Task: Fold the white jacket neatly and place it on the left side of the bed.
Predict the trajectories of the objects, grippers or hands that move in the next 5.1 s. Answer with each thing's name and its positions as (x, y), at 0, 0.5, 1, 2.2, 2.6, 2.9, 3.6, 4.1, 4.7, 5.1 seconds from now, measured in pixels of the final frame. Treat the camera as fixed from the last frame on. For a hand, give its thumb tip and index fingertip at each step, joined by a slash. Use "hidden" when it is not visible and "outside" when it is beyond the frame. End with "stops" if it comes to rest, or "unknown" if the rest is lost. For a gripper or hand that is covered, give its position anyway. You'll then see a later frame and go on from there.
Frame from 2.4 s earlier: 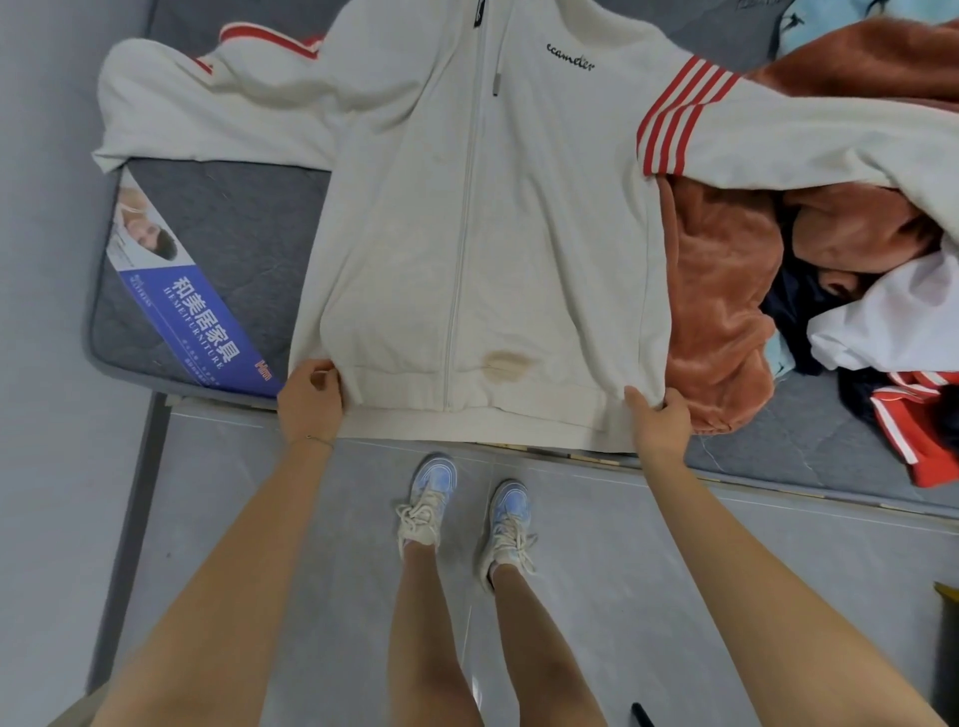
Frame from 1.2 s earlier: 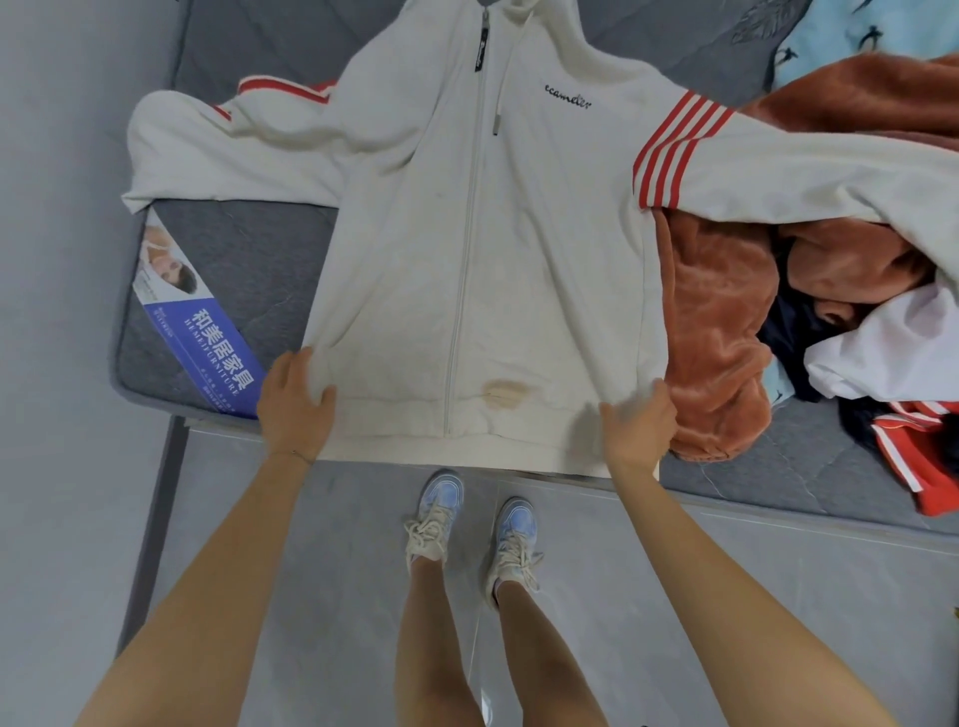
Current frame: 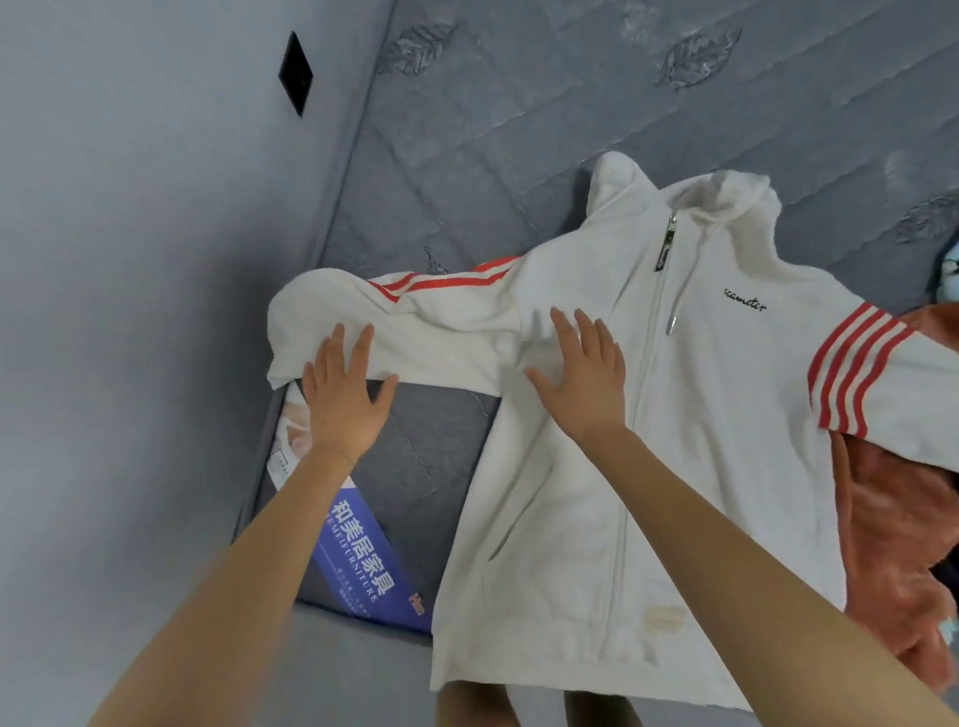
white zip hoodie with red stripes: (644, 435) (644, 435) (632, 398) (611, 431) (620, 426) (634, 422) (655, 416) (664, 410) stops
left hand: (391, 375)/(364, 329) (316, 321)/(304, 292) (294, 327)/(286, 329) (276, 427)/(264, 418) (326, 336)/(322, 341) (486, 321)/(506, 317) (607, 321)/(615, 285) (682, 362)/(675, 314) outside/(943, 343) outside
right hand: (530, 361)/(559, 307) (406, 308)/(425, 263) (399, 239)/(399, 247) (339, 353)/(351, 337) (398, 333)/(412, 305) (513, 324)/(502, 318) (774, 315)/(753, 324) (807, 349)/(831, 326) outside outside

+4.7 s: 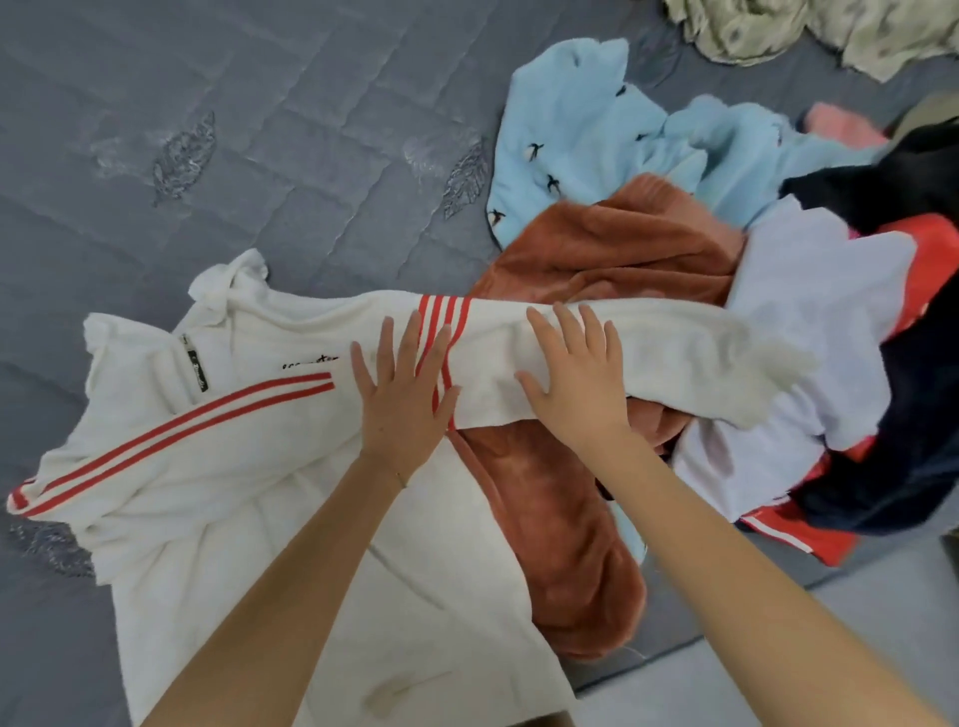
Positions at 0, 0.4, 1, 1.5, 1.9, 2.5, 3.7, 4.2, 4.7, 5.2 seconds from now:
white zip hoodie with red stripes: (285, 510) (285, 510) (299, 509) (322, 515) (333, 514) (330, 509) (295, 493) (273, 485) (290, 496) (276, 500)
left hand: (460, 376)/(436, 328) (603, 358)/(588, 310) (608, 369)/(602, 367) (315, 415)/(317, 400) (148, 463)/(138, 455) (106, 498)/(92, 499) (104, 346)/(121, 361) (0, 331)/(44, 322) (125, 379)/(159, 388) (135, 395)/(160, 369)
right hand: (524, 375)/(538, 318) (697, 340)/(713, 307) (607, 332)/(626, 355) (403, 415)/(414, 383) (312, 446)/(332, 388) (281, 426)/(299, 381) (214, 282)/(239, 312) (190, 292)/(191, 284) (224, 333)/(277, 350) (216, 326)/(252, 332)

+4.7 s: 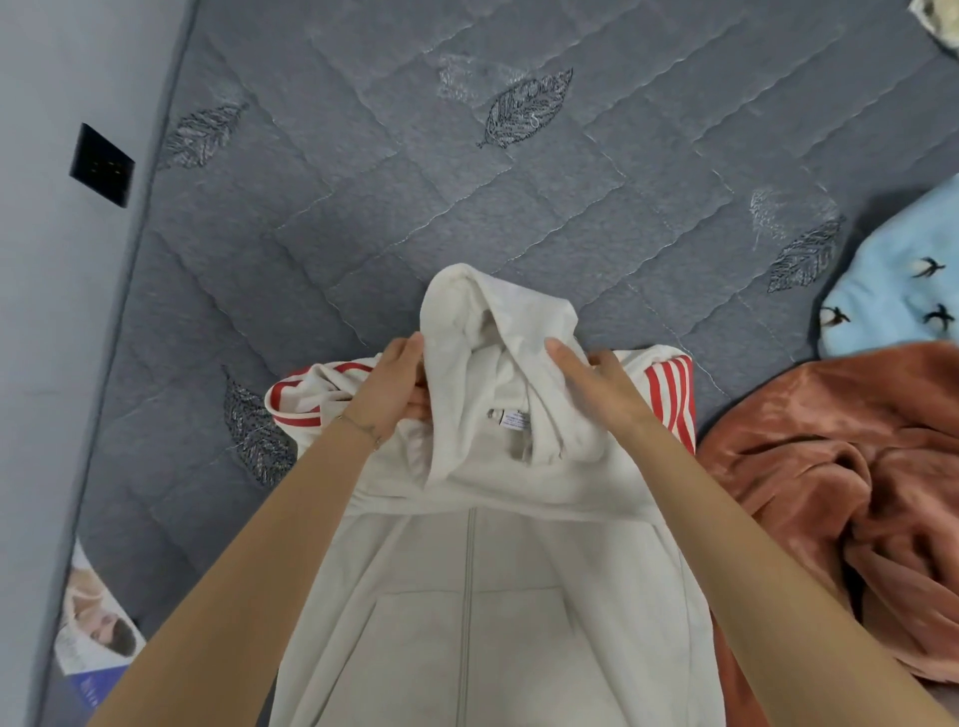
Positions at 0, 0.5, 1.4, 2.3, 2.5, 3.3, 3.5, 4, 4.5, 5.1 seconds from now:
white zip hoodie with red stripes: (482, 502) (483, 508) (488, 511) (502, 460) (503, 472) (492, 575) (490, 577) (498, 590) stops
left hand: (423, 333)/(438, 351) (448, 364)/(469, 342) (424, 334)/(407, 359) (457, 195)/(432, 205) (444, 213)/(418, 204) (500, 490)/(500, 421) (485, 495)/(491, 428) (455, 661)/(450, 593) outside/(417, 713) outside
right hand: (548, 335)/(565, 364) (537, 320)/(559, 338) (587, 334)/(600, 344) (628, 155)/(645, 203) (609, 202)/(611, 195) (518, 479)/(542, 426) (513, 489)/(529, 440) (546, 683)/(584, 616) outside outside

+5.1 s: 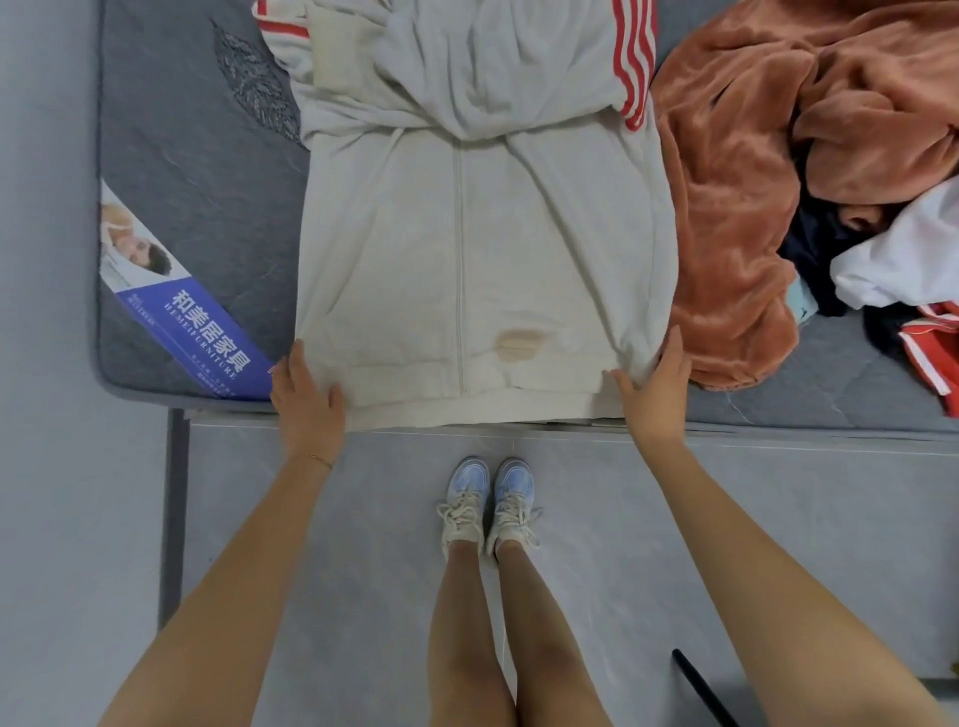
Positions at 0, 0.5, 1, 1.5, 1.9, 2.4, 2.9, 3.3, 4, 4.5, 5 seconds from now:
white zip hoodie with red stripes: (479, 202) (480, 193) (478, 123) (480, 69) (472, 25) (471, 63) (474, 50) (474, 59) (470, 28) outside (375, 5)
left hand: (333, 388)/(295, 347) (367, 355)/(356, 337) (360, 128)/(347, 111) outside outside outside outside outside (457, 80)/(458, 17) outside (304, 30)/outside
right hand: (616, 370)/(672, 333) (608, 344)/(602, 354) (602, 116)/(592, 111) outside outside outside outside outside/(671, 31) outside outside outside

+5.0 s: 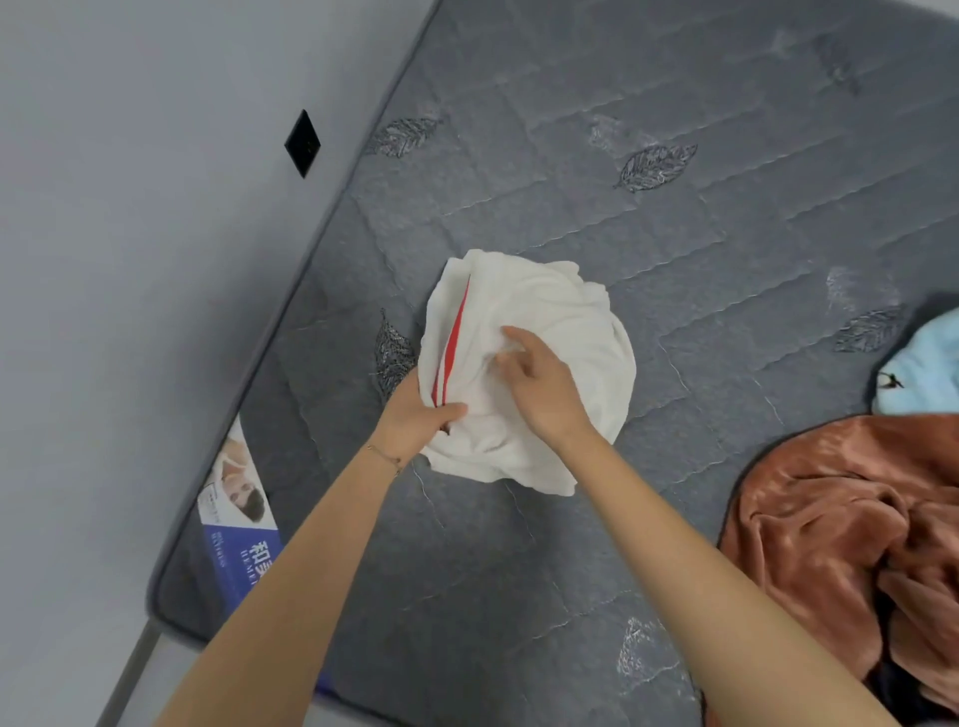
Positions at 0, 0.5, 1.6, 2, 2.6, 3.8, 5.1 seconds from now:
white zip hoodie with red stripes: (524, 367) (504, 372) (501, 372) (508, 434) (501, 489) (493, 480) (293, 521)
left hand: (466, 407)/(461, 367) (438, 392)/(394, 355) (455, 375)/(430, 381) (462, 414)/(456, 411) (432, 445)/(403, 414) (390, 469)/(379, 479) (204, 498)/(202, 459)
right hand: (506, 354)/(503, 328) (510, 371)/(544, 319) (545, 361)/(556, 363) (560, 440)/(575, 425) (555, 513)/(638, 495) (538, 405)/(563, 393) (356, 543)/(378, 536)

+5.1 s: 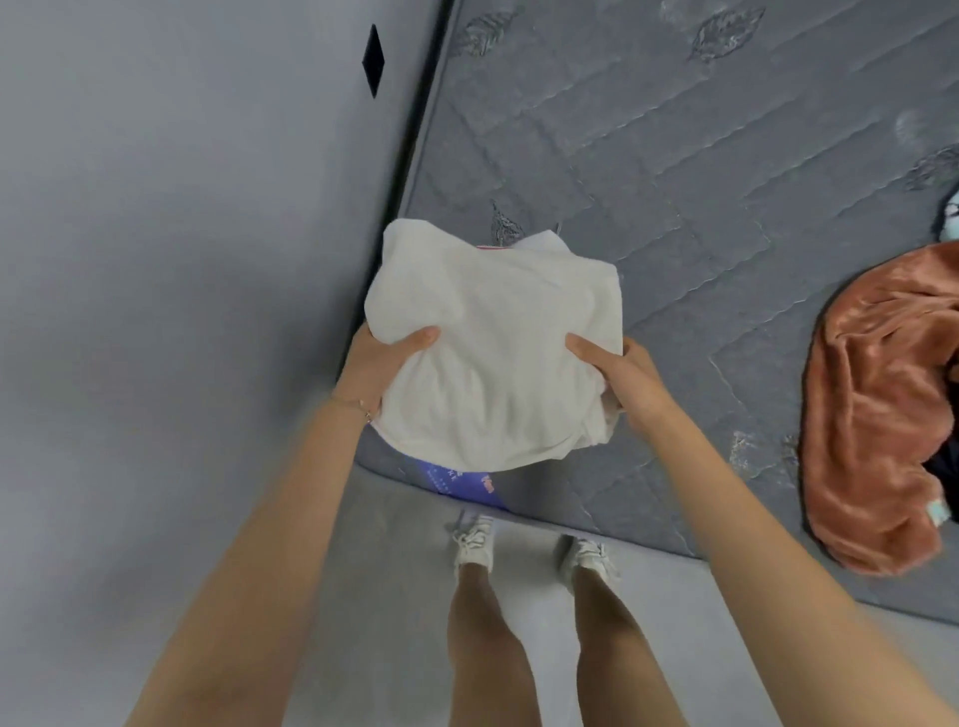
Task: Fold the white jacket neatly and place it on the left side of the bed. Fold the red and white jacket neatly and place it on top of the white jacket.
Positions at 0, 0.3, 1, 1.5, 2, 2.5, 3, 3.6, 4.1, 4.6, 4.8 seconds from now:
white zip hoodie with red stripes: (494, 348) (459, 387) (478, 387) (442, 369) stops
left hand: (437, 327)/(415, 308) (402, 371)/(385, 355) (421, 369)/(410, 357) (457, 375)/(425, 325) (736, 468)/(723, 386) outside outside outside outside outside outside
right hand: (569, 338)/(581, 335) (508, 385)/(519, 379) (531, 386)/(538, 391) (558, 408)/(598, 375) (844, 512)/(918, 445) outside outside outside outside outside outside

